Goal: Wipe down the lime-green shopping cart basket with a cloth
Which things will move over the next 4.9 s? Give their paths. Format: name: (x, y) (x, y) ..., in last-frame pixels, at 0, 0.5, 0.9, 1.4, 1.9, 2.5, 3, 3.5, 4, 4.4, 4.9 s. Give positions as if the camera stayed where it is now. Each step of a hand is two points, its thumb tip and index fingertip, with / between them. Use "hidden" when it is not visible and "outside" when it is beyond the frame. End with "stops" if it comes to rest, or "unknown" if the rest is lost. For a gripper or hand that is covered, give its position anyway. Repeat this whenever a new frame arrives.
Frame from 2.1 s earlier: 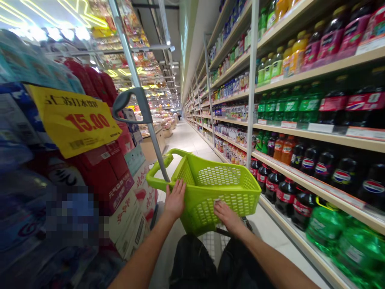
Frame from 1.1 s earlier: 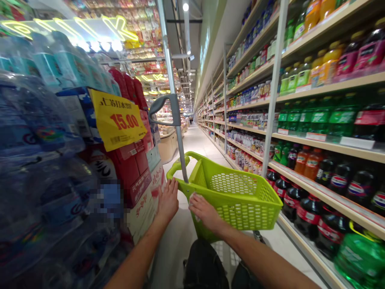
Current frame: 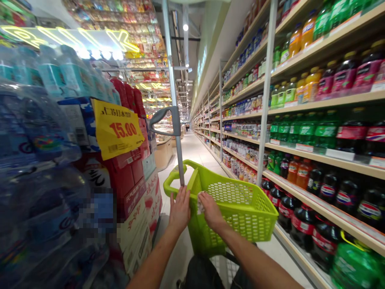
lime-green shopping cart: (220, 206) (218, 204) (219, 204) (221, 206) (218, 214) (220, 212) stops
small white cloth: (200, 203) (226, 210) (264, 212) (242, 211) (173, 138) (177, 161) (178, 165) (180, 170) (182, 179) (182, 200) (197, 202)
left hand: (186, 206)/(190, 190) (202, 212)/(206, 198) (203, 214)/(207, 198) (176, 202)/(177, 187) (172, 207)/(175, 188) stops
right hand: (209, 205)/(201, 196) (235, 211)/(226, 202) (266, 213)/(257, 204) (247, 212)/(237, 202) (178, 153)/(169, 148) (182, 175)/(174, 170) (184, 178)/(176, 173) (186, 182)/(178, 176) (187, 190)/(180, 185) (185, 215)/(179, 210) (203, 201)/(195, 195)

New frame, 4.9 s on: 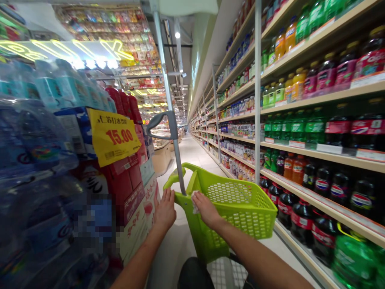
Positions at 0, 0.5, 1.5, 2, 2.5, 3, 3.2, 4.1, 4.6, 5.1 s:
small white cloth: (195, 203) (199, 205) (240, 207) (245, 208) (242, 210) (211, 206) (230, 207) (208, 205) (192, 205) (197, 197)
left hand: (170, 208)/(173, 189) (180, 205)/(182, 190) (199, 207)/(200, 194) (196, 210)/(197, 196) (196, 211)/(199, 196) (197, 211)/(199, 197) (198, 211)/(199, 197) (188, 210)/(195, 196) (175, 200)/(178, 192) (188, 198)/(188, 194)
right hand: (201, 202)/(193, 196) (206, 203)/(198, 196) (243, 208)/(233, 198) (249, 210)/(240, 199) (245, 209)/(236, 199) (218, 209)/(210, 198) (234, 209)/(226, 199) (215, 208)/(206, 197) (199, 206)/(190, 195) (201, 204)/(193, 196)

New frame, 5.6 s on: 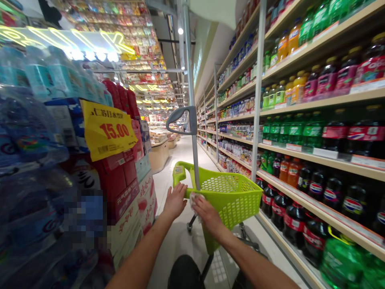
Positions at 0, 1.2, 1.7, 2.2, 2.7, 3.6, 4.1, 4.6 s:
lime-green shopping cart: (219, 201) (215, 206) (213, 205) (204, 201) (196, 202) (201, 208) (204, 206) (209, 202)
small white cloth: (194, 199) (189, 166) (198, 167) (208, 198) (197, 197) (215, 192) (207, 190) hidden
left hand: (184, 200)/(188, 188) (186, 202)/(186, 197) (195, 201)/(193, 196) (198, 207)/(196, 189) (195, 208)/(195, 188) (217, 196)/(217, 189) (209, 196)/(209, 187) unknown
right hand: (200, 217)/(192, 212) (194, 174)/(184, 170) (200, 181)/(191, 178) (211, 197)/(203, 188) (207, 201)/(198, 191) (224, 197)/(219, 182) (225, 195)/(220, 188) (227, 197)/(221, 192)

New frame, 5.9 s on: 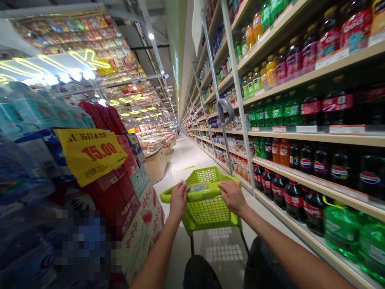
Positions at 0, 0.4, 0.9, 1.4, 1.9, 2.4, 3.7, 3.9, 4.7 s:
small white cloth: (184, 186) (166, 191) (175, 190) (215, 186) (212, 182) (222, 183) (186, 190) (201, 183) (190, 190)
left hand: (184, 189)/(187, 186) (166, 191)/(169, 189) (177, 191)/(180, 187) (216, 188)/(219, 184) (213, 188)/(217, 183) (221, 185)/(225, 182) (189, 187)/(193, 183) (203, 187)/(207, 183) (190, 185)/(192, 182)
right hand: (222, 191)/(217, 187) (223, 191)/(217, 187) (224, 192)/(218, 188) (229, 187)/(224, 179) (229, 187)/(223, 178) (228, 190)/(225, 176) (222, 186)/(216, 180) (222, 186)/(217, 179) (219, 188)/(214, 183)

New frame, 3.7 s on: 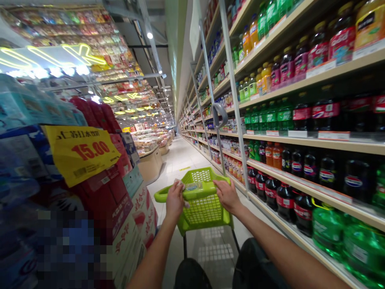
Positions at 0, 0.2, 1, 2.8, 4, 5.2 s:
small white cloth: (181, 191) (196, 185) (184, 192) (178, 198) (184, 191) (208, 184)
left hand: (184, 188)/(188, 185) (198, 188)/(202, 185) (185, 186)/(187, 183) (178, 192)/(179, 191) (183, 196)/(185, 190) (207, 189)/(209, 179)
right hand: (217, 188)/(211, 182) (216, 187)/(212, 180) (214, 189)/(209, 184) (223, 189)/(219, 183) (221, 191)/(217, 184) (218, 190)/(214, 178)

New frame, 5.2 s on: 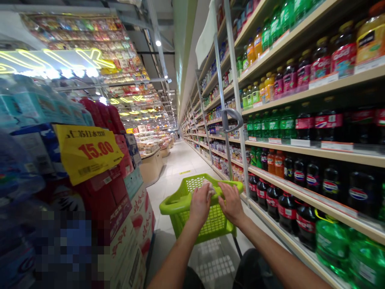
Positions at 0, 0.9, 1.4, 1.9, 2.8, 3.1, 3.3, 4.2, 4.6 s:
small white cloth: (209, 189) (212, 192) (191, 184) (197, 191) (208, 194) (226, 185) (196, 198) (225, 203) (196, 187)
left hand: (208, 194)/(210, 184) (187, 201)/(187, 197) (188, 202)/(188, 200) (188, 203)/(188, 201) (188, 202)/(187, 201) (188, 203)/(187, 201) stops
right hand: (219, 196)/(216, 183) (220, 196)/(212, 187) (193, 187)/(187, 181) (201, 200)/(198, 193) (213, 198)/(208, 194) (225, 188)/(222, 184) (199, 204)/(194, 200) (223, 188)/(221, 187) (202, 184)/(198, 181)

